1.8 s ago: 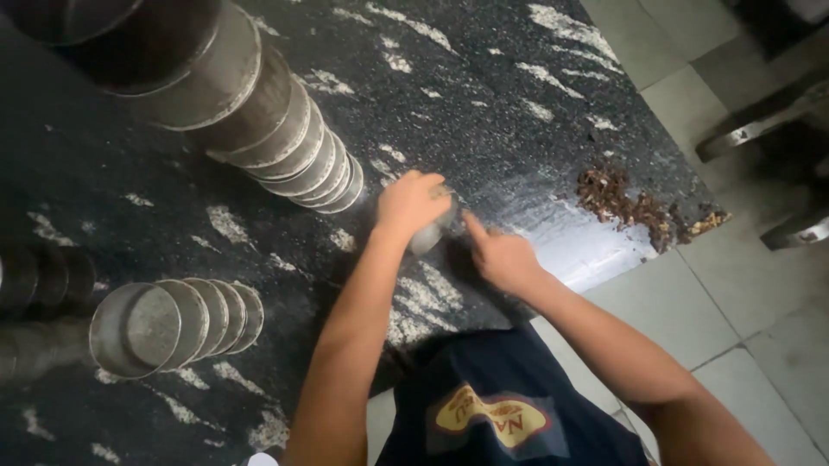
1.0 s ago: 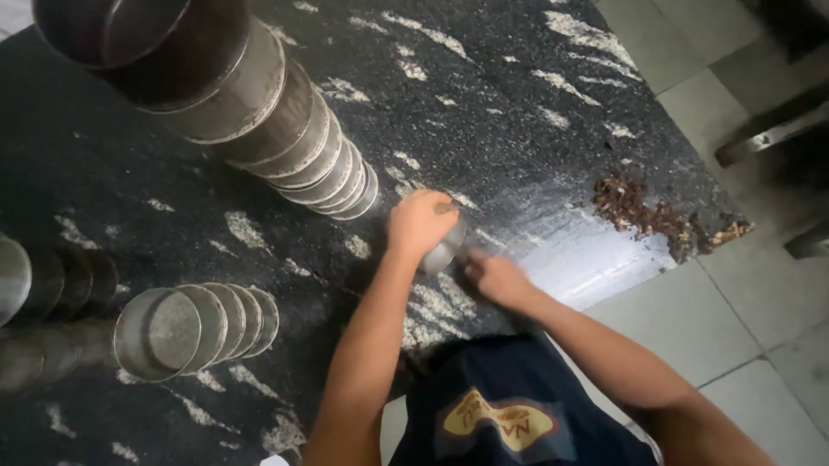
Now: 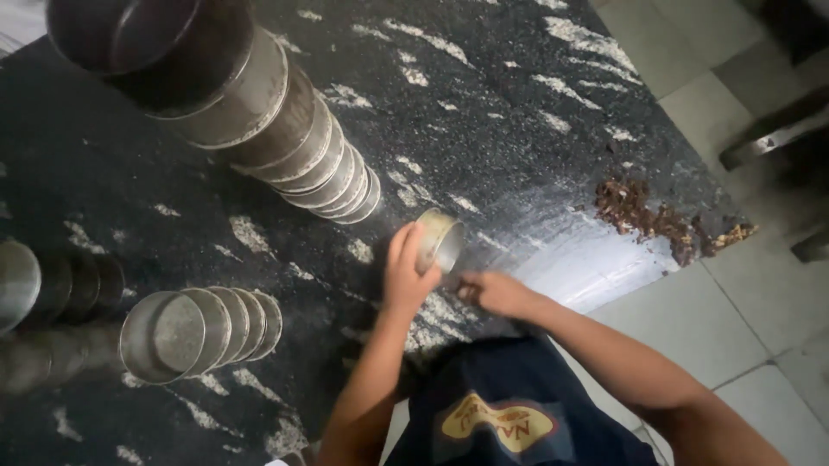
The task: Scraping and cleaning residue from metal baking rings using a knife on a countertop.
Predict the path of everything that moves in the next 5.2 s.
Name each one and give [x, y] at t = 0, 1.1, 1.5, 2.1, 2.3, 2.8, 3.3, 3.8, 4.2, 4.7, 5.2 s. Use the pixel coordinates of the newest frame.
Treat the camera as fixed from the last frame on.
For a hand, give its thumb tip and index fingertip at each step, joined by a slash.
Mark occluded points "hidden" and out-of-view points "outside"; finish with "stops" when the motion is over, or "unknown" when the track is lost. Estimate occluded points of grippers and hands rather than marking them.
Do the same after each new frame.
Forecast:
small round metal baking tin with stained base: [439, 242] [427, 252] [433, 245] [426, 222] [430, 212] [432, 217] [461, 244] [427, 264] [452, 255] [448, 264] [425, 232]
black-handled knife: [455, 283] [446, 291] [470, 290] [502, 276] [505, 275] [486, 284] [530, 262] [507, 275] [479, 314] [507, 272] [517, 218]
left hand: [432, 258]/[415, 225] [433, 254]/[415, 230] [431, 254]/[416, 225] [412, 234]/[389, 209] [424, 234]/[402, 206] [437, 233]/[411, 199] [447, 266]/[442, 227] [422, 235]/[445, 214] [444, 224]/[464, 204] [411, 249]/[432, 230] [370, 265]/[393, 247]
right hand: [469, 282]/[463, 272] [455, 305]/[444, 297] [465, 290]/[450, 287] [535, 316]/[502, 278] [519, 302]/[502, 276] [508, 297]/[496, 260] [531, 285]/[529, 268] [510, 292]/[511, 284] [494, 338]/[499, 323] [517, 279]/[518, 289] [538, 233]/[533, 260]

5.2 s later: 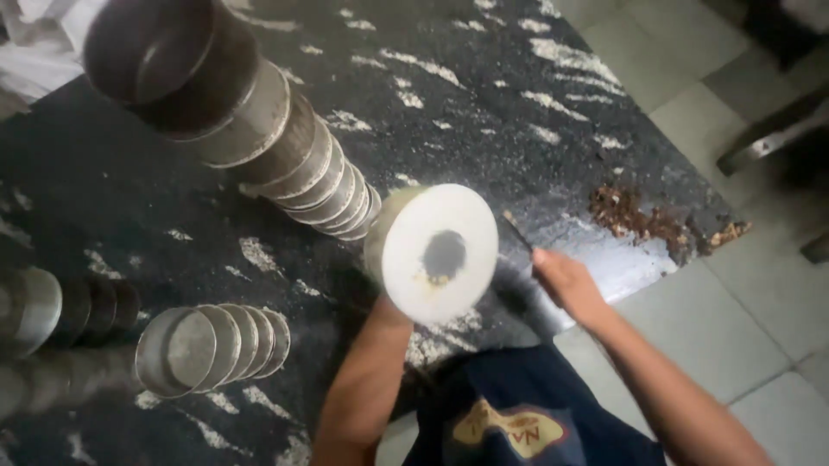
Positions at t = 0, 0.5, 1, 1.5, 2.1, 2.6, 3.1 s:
small round metal baking tin with stained base: [431, 252] [467, 285] [468, 316] [469, 311] [370, 286] [368, 280] [368, 280]
black-handled knife: [522, 239] [506, 283] [524, 255] [525, 305] [524, 275] [498, 306] [608, 236]
left hand: [381, 285]/[402, 268] [456, 258]/[481, 243] [464, 277]/[491, 269] [476, 254]/[488, 248] [362, 310]/[359, 308] [302, 354]/[302, 348] [196, 409]/[179, 407]
right hand: [543, 254]/[539, 280] [517, 299]/[525, 298] [542, 271]/[550, 283] [533, 311]/[543, 314] [536, 290]/[537, 313] [515, 340]/[515, 304] [589, 284]/[602, 262]

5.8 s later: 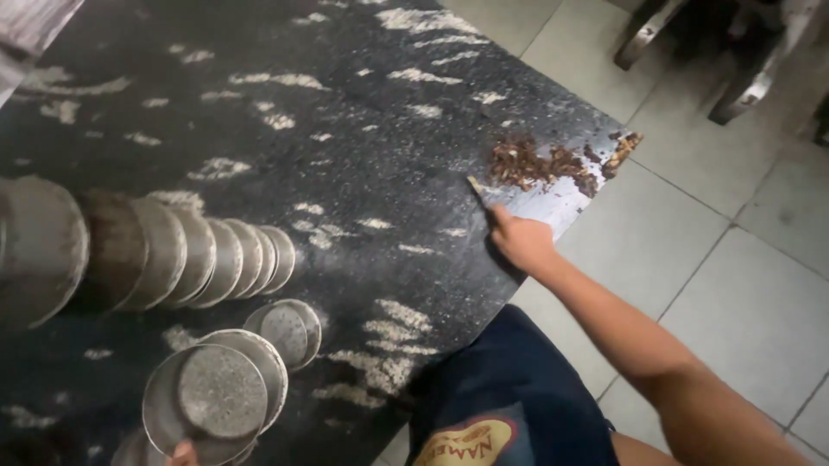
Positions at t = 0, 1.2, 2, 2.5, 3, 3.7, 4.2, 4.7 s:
black-handled knife: [483, 198] [629, 233] [505, 251] [464, 223] [435, 256] [461, 227] [465, 217] [449, 265]
small round metal baking tin: hidden [441, 221] [451, 229] [446, 234] [440, 233] [428, 238] [429, 229] [433, 235]
right hand: [493, 231]/[496, 217] [608, 248]/[613, 254] [522, 258]/[522, 262] [457, 258]/[453, 267] [433, 262]/[441, 274] [455, 265]/[457, 266] [469, 267]/[464, 268] [465, 264]/[473, 263]

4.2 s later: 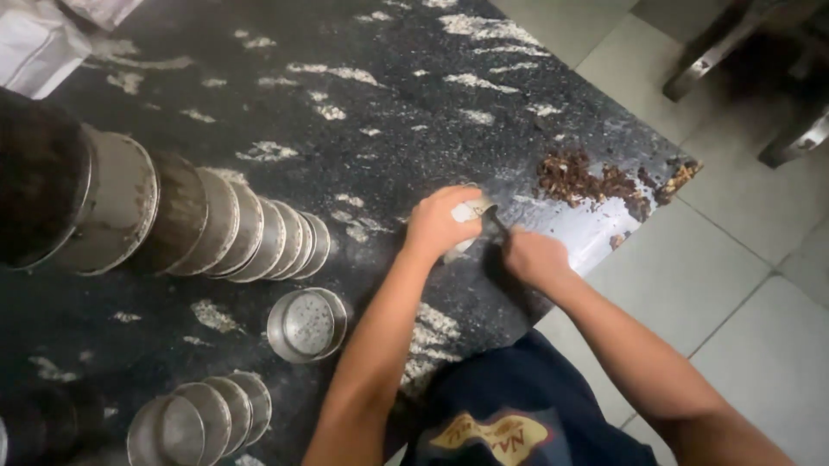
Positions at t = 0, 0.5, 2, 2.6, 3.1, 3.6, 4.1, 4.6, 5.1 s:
black-handled knife: [497, 223] [478, 268] [441, 274] [451, 263] [469, 239] [445, 278] [472, 249] [498, 268] [449, 276]
small round metal baking tin: [466, 223] [469, 228] [453, 237] [447, 228] [441, 240] [447, 233] [450, 242] stops
left hand: [477, 224]/[476, 194] [477, 224]/[475, 195] [459, 238]/[449, 213] [449, 237]/[436, 203] [445, 236]/[431, 208] [446, 249]/[434, 214] [457, 241]/[442, 218] stops
right hand: [497, 272]/[492, 273] [494, 268]/[501, 269] [453, 264]/[464, 281] [470, 266]/[469, 267] [474, 272]/[465, 268] [459, 277]/[451, 276] [464, 261]/[471, 276] [454, 267]/[467, 276] [468, 274]/[475, 276]

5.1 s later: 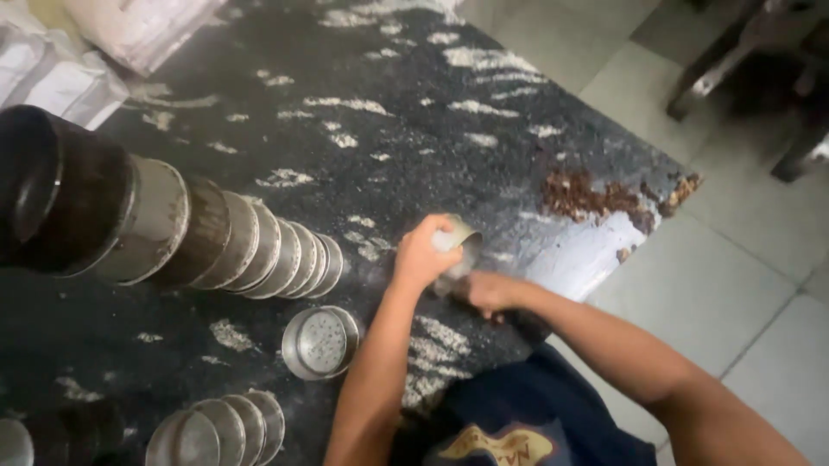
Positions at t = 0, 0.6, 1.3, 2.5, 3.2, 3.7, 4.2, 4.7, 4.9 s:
black-handled knife: [457, 286] [468, 277] [455, 299] [468, 272] [453, 288] [484, 257] [484, 264] [452, 290] [472, 258]
left hand: [458, 248]/[446, 225] [458, 256]/[447, 222] [452, 253]/[443, 223] [466, 248]/[451, 225] [465, 248]/[450, 224] [459, 248]/[448, 223] [477, 234]/[464, 210] [460, 259]/[447, 222] [462, 261]/[441, 237]
right hand: [475, 284]/[483, 286] [483, 273]/[489, 270] [476, 293]/[476, 303] [476, 280]/[477, 291] [469, 288]/[473, 296] [484, 279]/[491, 278] [483, 280]/[487, 283] [463, 283]/[455, 286] [463, 275]/[469, 291]

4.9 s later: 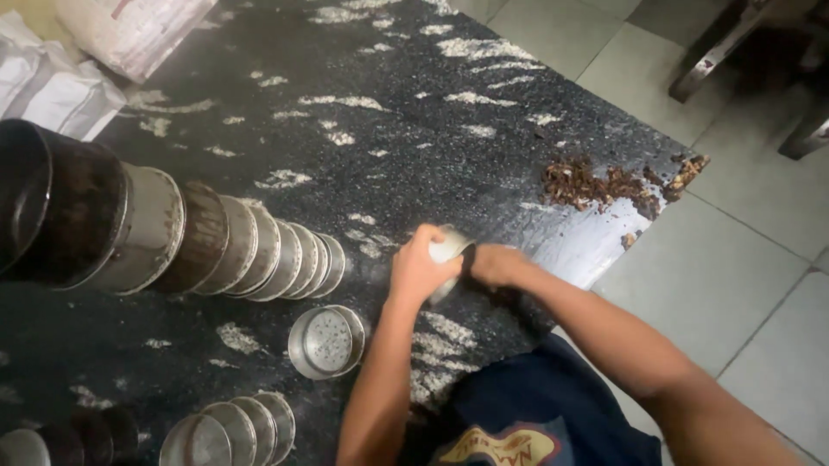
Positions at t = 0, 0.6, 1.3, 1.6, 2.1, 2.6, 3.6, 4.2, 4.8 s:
black-handled knife: [469, 258] [475, 264] [478, 254] [471, 261] [452, 297] [486, 271] [476, 246] [465, 274] [442, 292]
right hand: [461, 275]/[467, 291] [458, 276]/[470, 289] [474, 273]/[484, 287] [466, 281]/[478, 288] [477, 291]/[468, 297] [459, 275]/[473, 289] [476, 279]/[483, 286] [473, 293]/[475, 297] [451, 293]/[454, 303]

